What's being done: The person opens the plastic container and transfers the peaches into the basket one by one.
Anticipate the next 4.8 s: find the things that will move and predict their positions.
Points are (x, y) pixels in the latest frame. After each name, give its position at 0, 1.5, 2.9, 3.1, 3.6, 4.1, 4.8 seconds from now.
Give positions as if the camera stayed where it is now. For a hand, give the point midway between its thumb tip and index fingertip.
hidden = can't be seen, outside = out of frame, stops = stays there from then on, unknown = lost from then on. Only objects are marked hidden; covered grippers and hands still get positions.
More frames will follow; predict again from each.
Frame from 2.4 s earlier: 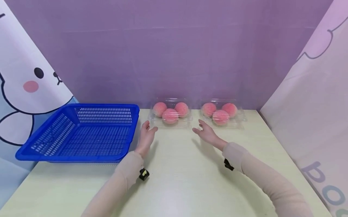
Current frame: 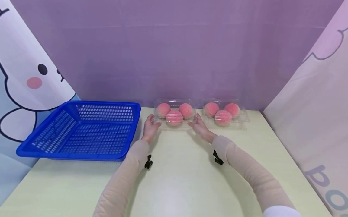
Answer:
left hand: (155, 118) (163, 115) (161, 113) (160, 113) (162, 114) (180, 116) (191, 117)

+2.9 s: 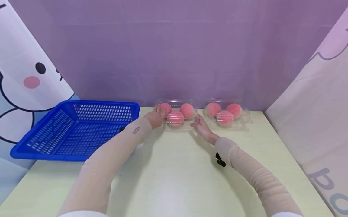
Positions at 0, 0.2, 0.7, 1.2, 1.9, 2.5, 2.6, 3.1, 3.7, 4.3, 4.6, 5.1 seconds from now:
left hand: (161, 113) (160, 113) (162, 114) (181, 116) (192, 118) (192, 118) (192, 118) (192, 118) (190, 108) (188, 106) (179, 103) (163, 93)

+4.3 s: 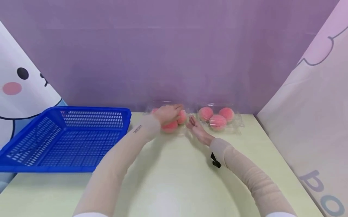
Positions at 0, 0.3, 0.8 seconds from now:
left hand: (181, 112) (172, 108) (156, 99)

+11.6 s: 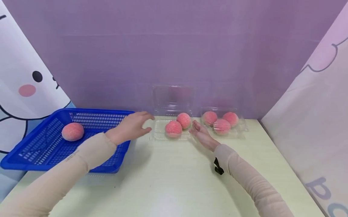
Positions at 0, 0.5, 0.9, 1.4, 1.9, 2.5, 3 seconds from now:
pink peach: (173, 129) (173, 129) (174, 130) (173, 128) (172, 126) (172, 123) (171, 121)
left hand: (152, 124) (172, 126) (175, 127) (177, 124) (176, 124) (176, 122) (173, 121)

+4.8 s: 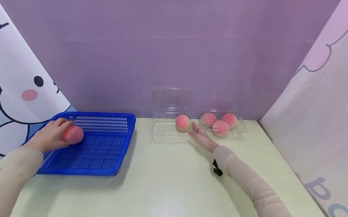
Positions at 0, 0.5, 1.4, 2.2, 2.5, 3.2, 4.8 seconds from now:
pink peach: (66, 134) (64, 146) (65, 153) (64, 154) (64, 154) (60, 158) (60, 158)
left hand: (71, 133) (68, 145) (70, 152) (70, 153) (68, 152) (91, 140) (181, 123)

